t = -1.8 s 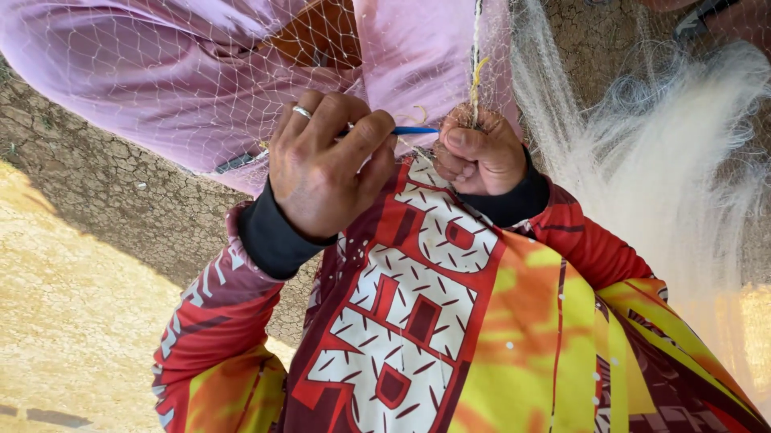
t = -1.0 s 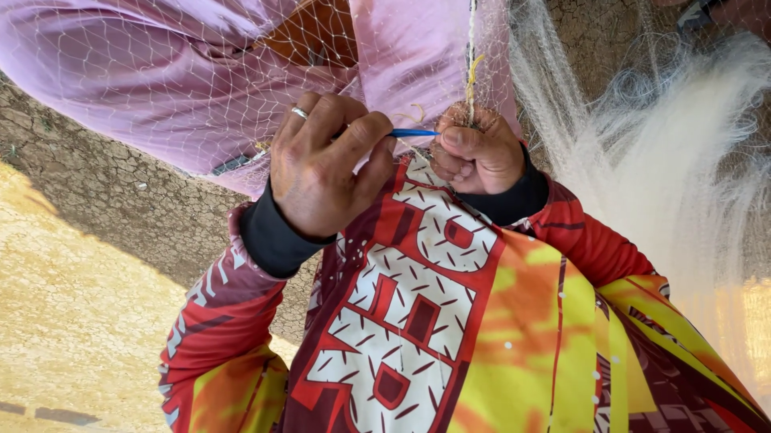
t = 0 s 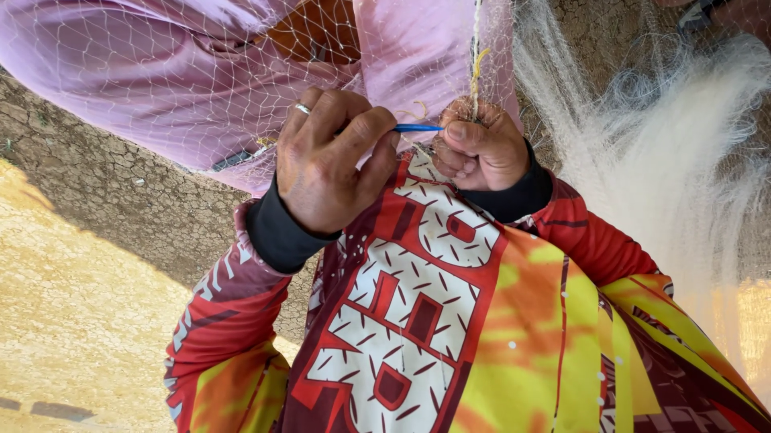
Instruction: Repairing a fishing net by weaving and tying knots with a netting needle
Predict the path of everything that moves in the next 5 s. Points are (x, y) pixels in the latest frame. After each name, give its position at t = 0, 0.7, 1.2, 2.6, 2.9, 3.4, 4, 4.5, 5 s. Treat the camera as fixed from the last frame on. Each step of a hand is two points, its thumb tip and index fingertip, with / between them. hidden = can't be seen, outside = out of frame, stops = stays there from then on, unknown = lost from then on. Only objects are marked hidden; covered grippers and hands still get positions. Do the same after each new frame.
blue netting needle: (402, 127) (419, 334) (375, 201) (463, 225) (485, 227) (394, 170) (398, 176) (402, 181) (403, 180)
fishing net with weighted rope edge: (328, 69) (333, 80) (340, 83) (334, 91) (332, 91) (323, 94) (328, 91) stops
left hand: (390, 132)/(393, 120) (431, 307)/(433, 304) (399, 226)/(410, 220) (453, 230)/(464, 215) (483, 234)/(481, 213) (381, 187)/(392, 163) (386, 186)/(396, 166) (387, 189)/(400, 174) (389, 186)/(403, 175)
right hand: (456, 135)/(457, 134) (448, 143)/(440, 145) (444, 164)/(436, 156) (458, 178)/(453, 168) (453, 194)/(457, 175) (471, 176)/(465, 185) (464, 175)/(463, 182) (463, 173)/(456, 164) (470, 170)/(463, 174)

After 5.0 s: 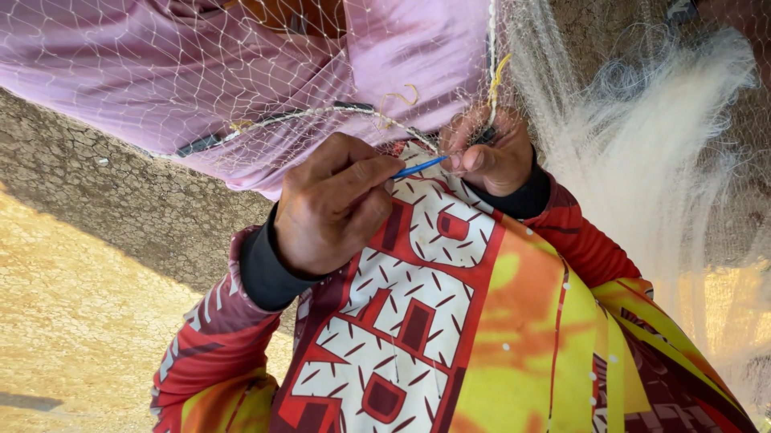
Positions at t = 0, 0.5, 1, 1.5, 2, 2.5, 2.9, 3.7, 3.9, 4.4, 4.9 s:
blue netting needle: (406, 172) (438, 154) (443, 156) (441, 158) (426, 154) (407, 157) (407, 156) (416, 154) (451, 144) (434, 137) (381, 163)
fishing net with weighted rope edge: (323, 66) (325, 64) (330, 60) (337, 57) (339, 61) (345, 60) (352, 61) (345, 65) (346, 64) (352, 67) (354, 65)
left hand: (390, 178)/(406, 166) (407, 161)/(429, 154) (415, 160)/(437, 153) (426, 158)/(429, 152) (418, 156)/(415, 147) (402, 161)/(396, 150) (402, 158)/(397, 149) (407, 158)/(407, 149) (417, 157)/(442, 149) (406, 163)/(426, 144) (398, 170)/(434, 146)
right hand: (473, 160)/(463, 163) (483, 127)/(449, 168) (472, 120)/(452, 131) (457, 138)/(441, 143) (466, 129)/(447, 138) (469, 125)/(450, 134) (473, 128)/(455, 136) (467, 127)/(450, 136) (459, 128)/(442, 136) (464, 126)/(455, 129) (461, 127)/(449, 132)

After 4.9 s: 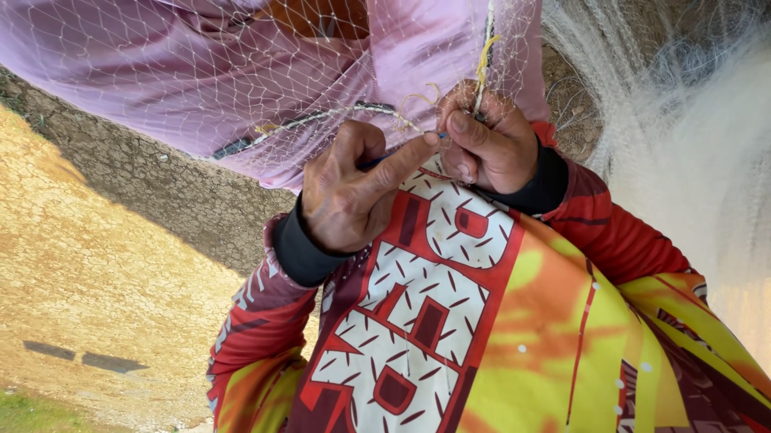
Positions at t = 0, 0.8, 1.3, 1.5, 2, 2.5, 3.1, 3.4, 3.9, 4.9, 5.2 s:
blue netting needle: (376, 162) (378, 166) (477, 158) (498, 252) (569, 361) outside (390, 176) (392, 199) (403, 135) (379, 106) (377, 114)
fishing net with weighted rope edge: (346, 66) (350, 66) (345, 63) (340, 61) (313, 70) (316, 56) (335, 57) (337, 56) (349, 54) (340, 59) (340, 61)
left hand: (396, 168)/(427, 143) (398, 171)/(434, 145) (462, 164)/(475, 144) (508, 256)/(524, 255) (539, 368)/(571, 354) outside (383, 192)/(391, 180) (417, 219)/(413, 188) (399, 127)/(403, 105) (424, 118)/(431, 109) (414, 125)/(421, 109)
right hand: (459, 121)/(450, 127) (453, 141)/(442, 138) (452, 144)/(436, 135) (451, 149)/(430, 135) (447, 141)/(426, 125) (448, 117)/(441, 114) (485, 107)/(484, 95) (458, 110)/(446, 103) (455, 148)/(462, 150) (456, 124)/(459, 110) (452, 128)/(456, 114)

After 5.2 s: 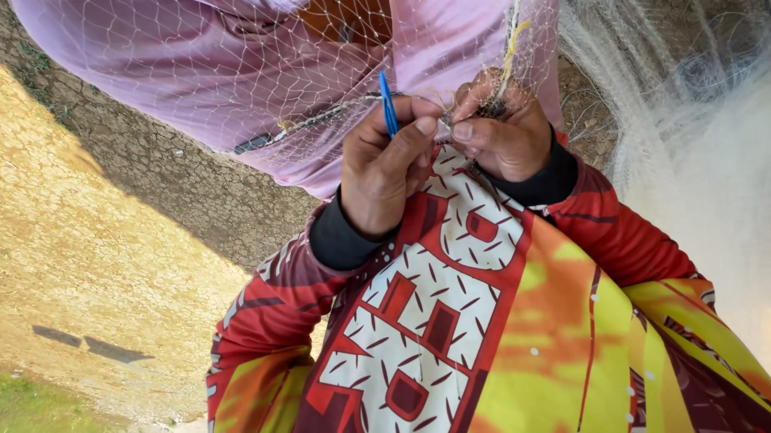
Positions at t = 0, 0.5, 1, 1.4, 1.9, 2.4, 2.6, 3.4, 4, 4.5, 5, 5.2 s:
blue netting needle: (389, 113) (393, 131) (388, 130) (399, 106) (350, 54) (337, 26) (323, 23) (311, 85) (463, 148) (425, 149) (419, 125) (451, 113)
fishing net with weighted rope edge: (357, 60) (359, 59) (361, 58) (331, 37) (328, 8) (392, 22) (390, 33) (378, 78) (384, 74) (393, 73) (390, 83) (384, 84)
left hand: (424, 126)/(432, 110) (423, 142)/(431, 150) (420, 143)/(428, 149) (418, 93)/(388, 46) (364, 101)/(386, 96) (369, 60)/(369, 65) (361, 49)/(357, 59) (340, 99)/(331, 88) (429, 156)/(435, 142) (441, 160)/(453, 148) (505, 188)/(506, 178) (496, 209)/(504, 199)
right hand: (461, 131)/(465, 117) (461, 124)/(463, 117) (457, 127)/(450, 118) (482, 104)/(476, 92) (453, 44)/(438, 35) (419, 86)/(403, 63) (412, 78)/(407, 80) (456, 139)/(457, 130) (474, 159)/(477, 156) (500, 150)/(488, 144) (524, 136)/(515, 132) (508, 127)/(496, 122)

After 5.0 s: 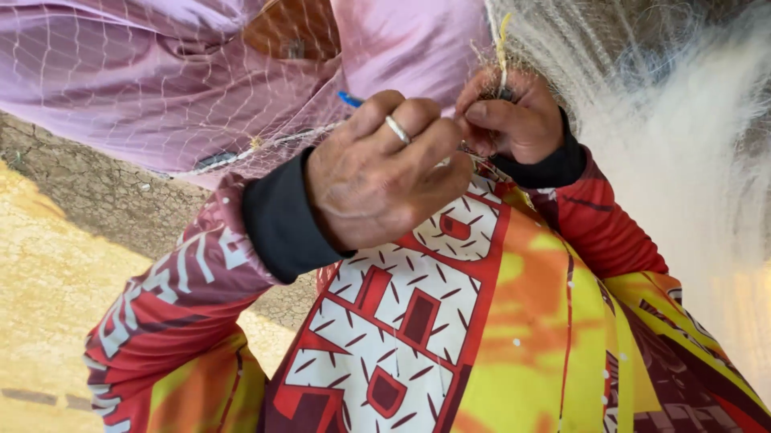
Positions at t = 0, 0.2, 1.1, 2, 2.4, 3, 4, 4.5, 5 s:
blue netting needle: (357, 103) (393, 90) (412, 157) (165, 160) (250, 234) (358, 188) (487, 220) (444, 136) (455, 121)
fishing net with weighted rope edge: (331, 66) (326, 68) (327, 63) (314, 52) (343, 54) (350, 60) (335, 66) (344, 54) (338, 54)
left hand: (454, 165)/(454, 154) (450, 189)/(456, 178) (452, 218)/(439, 226) (167, 148)/(185, 156) (242, 211)/(236, 180) (368, 194)/(375, 140) (484, 236)/(495, 211) (422, 145)/(429, 121) (436, 129)/(445, 106)
right hand: (475, 113)/(467, 110) (460, 105)/(447, 101) (455, 99)/(445, 95) (404, 82)/(398, 72) (456, 83)/(450, 75) (473, 122)/(468, 107) (475, 147)/(483, 126) (515, 112)/(507, 103) (502, 108)/(496, 110)

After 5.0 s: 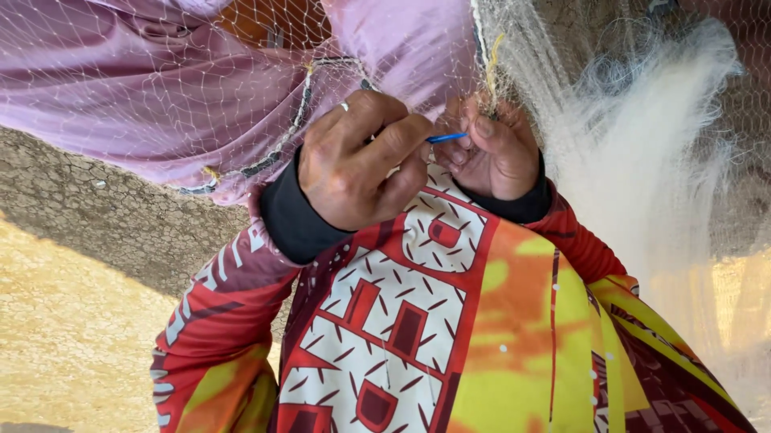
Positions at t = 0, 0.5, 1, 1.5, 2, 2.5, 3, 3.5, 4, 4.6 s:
blue netting needle: (437, 138) (410, 243) (371, 202) (347, 206) (402, 160) (443, 153) (370, 323) (446, 241) (416, 209) (461, 156)
left hand: (419, 146)/(428, 124) (427, 276)/(420, 279) (386, 214)/(391, 179) (364, 231)/(376, 204) (396, 173)/(406, 164) (432, 162)/(438, 144) (398, 289)/(390, 291) (417, 241)/(447, 217) (416, 209)/(423, 176) (438, 165)/(452, 138)
right hand: (479, 125)/(474, 127) (463, 143)/(457, 148) (459, 152)/(459, 144) (457, 149)/(456, 144) (451, 148)/(451, 147) (452, 163)/(450, 153) (459, 154)/(461, 143) (450, 171)/(452, 154) (472, 143)/(470, 131) (458, 136)/(444, 126)

